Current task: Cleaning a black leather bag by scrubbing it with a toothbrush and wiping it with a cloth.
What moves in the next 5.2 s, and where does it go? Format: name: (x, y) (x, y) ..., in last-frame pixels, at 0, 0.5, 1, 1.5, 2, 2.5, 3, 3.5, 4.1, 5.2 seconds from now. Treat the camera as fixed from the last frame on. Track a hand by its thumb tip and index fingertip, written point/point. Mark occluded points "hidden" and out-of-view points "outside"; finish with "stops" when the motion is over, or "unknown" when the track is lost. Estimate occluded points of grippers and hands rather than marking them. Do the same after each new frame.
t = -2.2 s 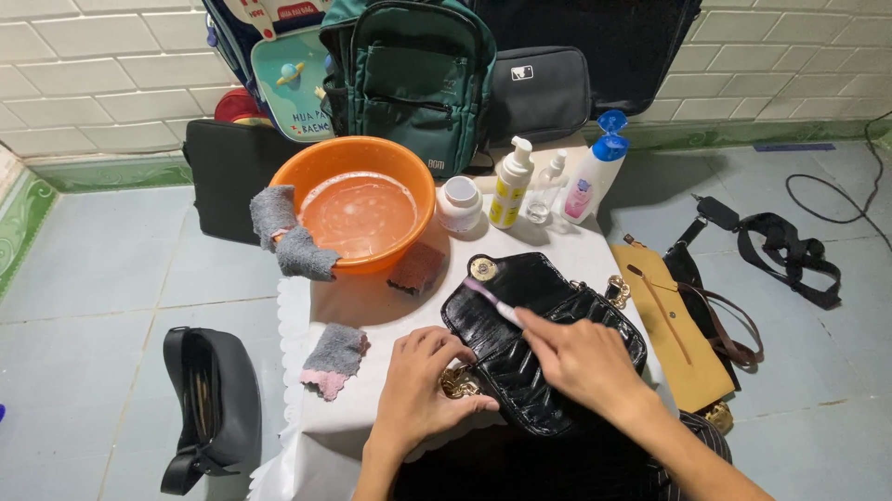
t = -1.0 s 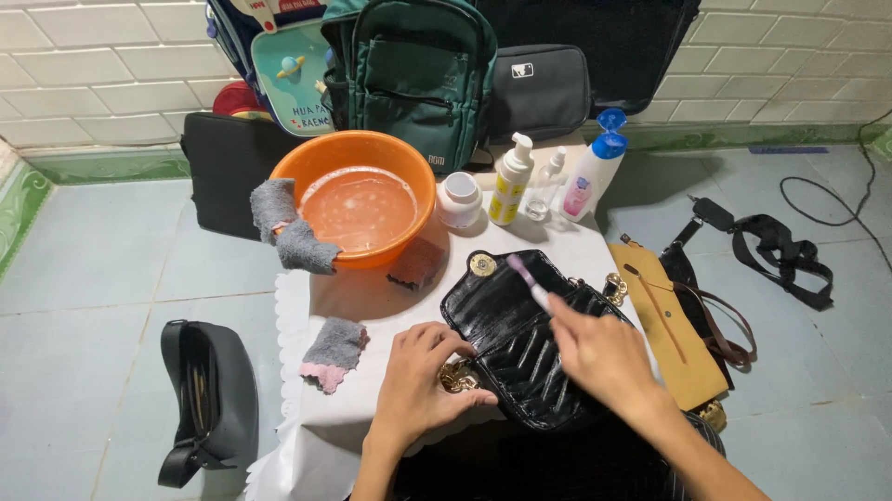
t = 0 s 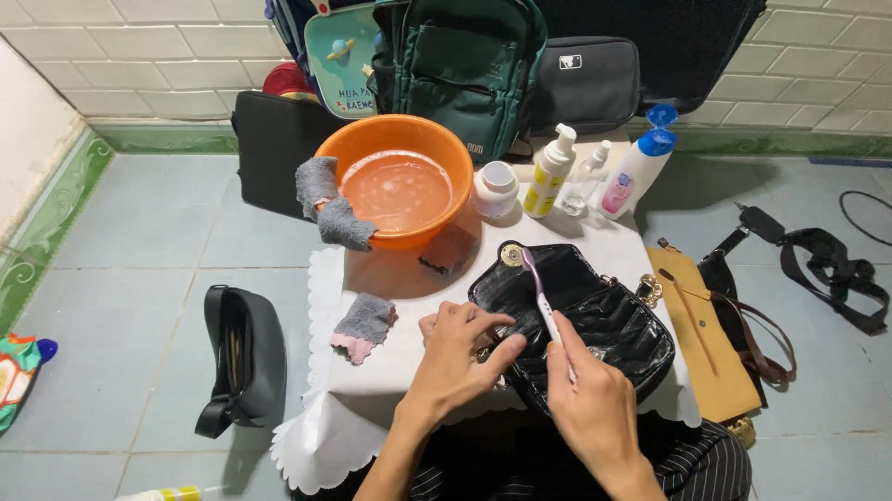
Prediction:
purple and white toothbrush: (548, 315) (530, 200) (515, 189) (501, 193) (487, 196) (490, 199) (494, 197) (490, 201) (517, 219) (596, 373)
left hand: (520, 346)/(517, 332) (532, 223)/(523, 234) (516, 211)/(507, 222) (503, 212)/(494, 225) (494, 215)/(487, 234) (497, 218)/(491, 238) (503, 215)/(497, 239) (499, 214)/(495, 243) (522, 217)/(534, 242) (543, 409)/(540, 353)
right hand: (553, 352)/(554, 317) (418, 459)/(425, 423) (432, 456)/(430, 439) (415, 497)/outside outside outside (441, 499)/outside outside outside (625, 420)/(610, 378)

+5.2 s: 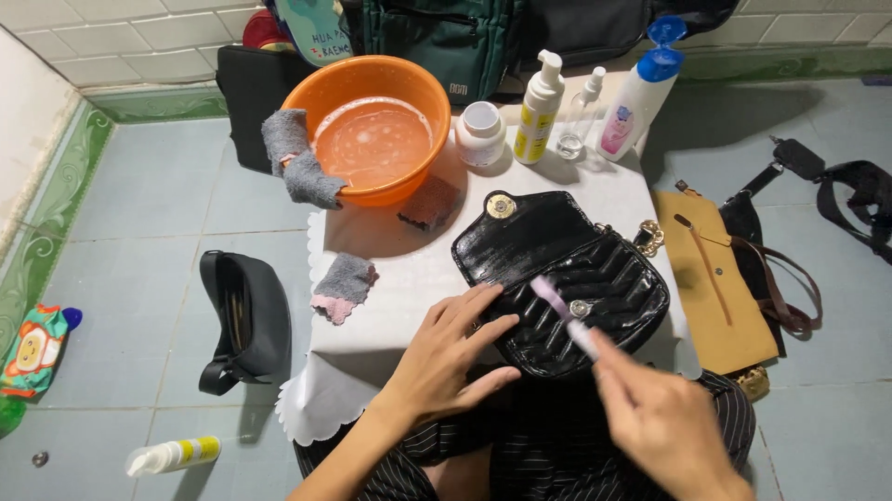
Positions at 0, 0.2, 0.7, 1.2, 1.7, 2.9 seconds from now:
purple and white toothbrush: (580, 331) (637, 294) (626, 337) (455, 300) (471, 264) (564, 279)
black quilted leather handbag: (563, 283) (563, 283) (563, 283) (563, 283) (543, 282) (533, 260)
left hand: (517, 371)/(514, 313) (511, 367)/(499, 305) (513, 368)/(491, 311) (461, 330)/(477, 342) (463, 275)/(456, 265) (547, 294)/(525, 298)
right hand: (609, 379)/(594, 336) (640, 351)/(631, 311) (638, 393)/(637, 348) (665, 345)/(640, 301) (588, 361)/(647, 241) (644, 288)/(622, 243)

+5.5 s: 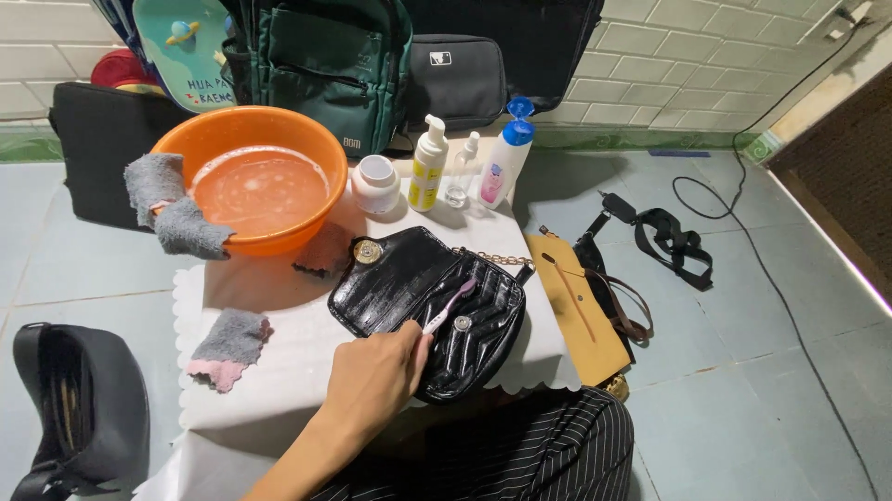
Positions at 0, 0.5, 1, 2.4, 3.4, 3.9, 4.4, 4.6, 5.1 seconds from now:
purple and white toothbrush: (435, 321) (443, 319) (444, 316) (439, 316) (434, 363) (413, 337) (431, 357) (415, 339) (413, 344)
left hand: (424, 336)/(405, 351) (430, 336)/(408, 348) (430, 335)/(410, 347) (429, 337)/(406, 349) (419, 376)/(394, 386) (401, 359)/(375, 371) (417, 373)/(389, 389) (405, 360)/(379, 377) (405, 363)/(379, 378)

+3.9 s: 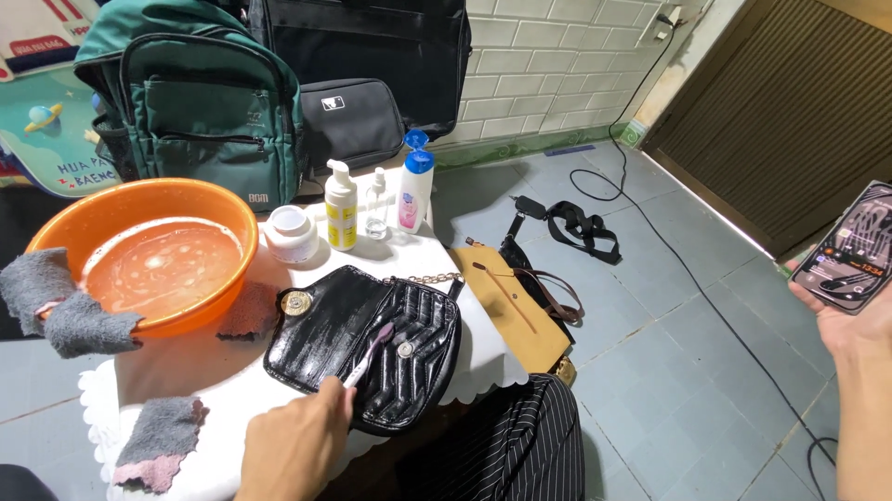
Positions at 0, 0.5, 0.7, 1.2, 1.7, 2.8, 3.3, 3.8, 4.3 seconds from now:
purple and white toothbrush: (358, 370) (381, 385) (362, 372) (361, 377) (386, 394) (357, 376) (380, 395) (381, 399) (355, 391)
smartphone: (850, 250) (839, 256) (838, 258) (837, 259) (829, 262) (828, 266) stops
left hand: (351, 396)/(327, 415) (370, 405)/(346, 429) (356, 396)/(333, 420) (356, 398)/(333, 422) (373, 413)/(348, 438) (350, 397)/(327, 424) (364, 411)/(341, 433) (364, 417)/(344, 448) (341, 410)/(320, 435)
right hand: outside/(846, 236) (874, 266)/(827, 243) (873, 271)/(828, 248) (861, 271)/(824, 252) (878, 272)/(825, 245) (858, 276)/(817, 254) (867, 280)/(820, 251) (859, 282)/(819, 253) (862, 286)/(821, 254)

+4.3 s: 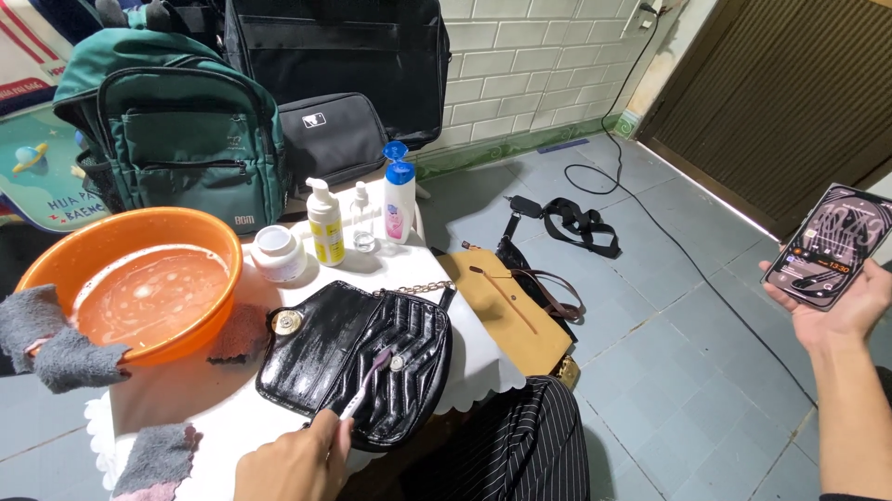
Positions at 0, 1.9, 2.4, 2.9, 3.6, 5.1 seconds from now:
purple and white toothbrush: (354, 402) (352, 390) (352, 391) (392, 415) (425, 412) (440, 363)
left hand: (341, 423)/(321, 449) (341, 410)/(323, 431) (342, 415)/(324, 438) (417, 459)/(422, 453) (391, 465)/(323, 387) (378, 461)/(324, 388)
right hand: (868, 261)/(824, 231) (802, 471)/(781, 433) unknown

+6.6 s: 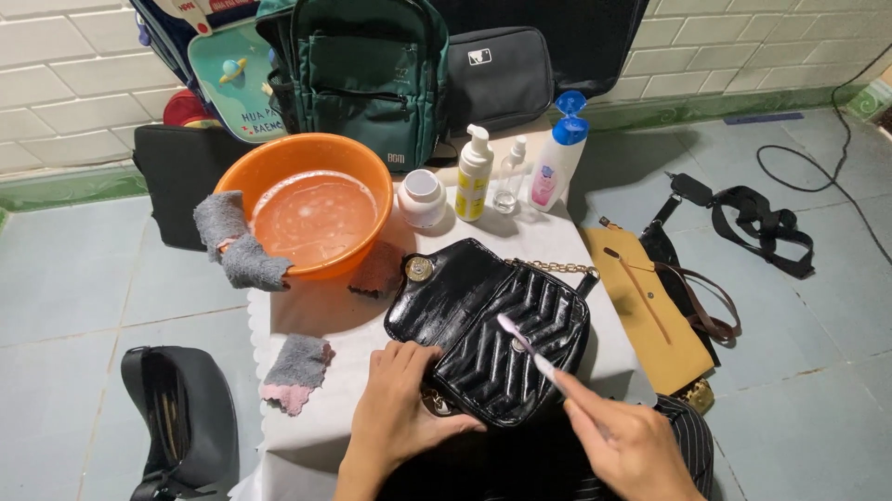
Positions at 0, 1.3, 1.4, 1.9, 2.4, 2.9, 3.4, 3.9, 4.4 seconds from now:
purple and white toothbrush: (546, 367) (539, 382) (520, 416) (568, 439) (629, 407) (501, 338) (521, 356) (579, 345) (568, 326)
right hand: (573, 421)/(557, 383) (567, 436)/(548, 397) (565, 452)/(543, 411) (611, 481)/(598, 432) (658, 461)/(650, 420) (537, 363)/(534, 348) (563, 377)/(554, 372) (612, 378)/(605, 365) (593, 358)/(588, 348)

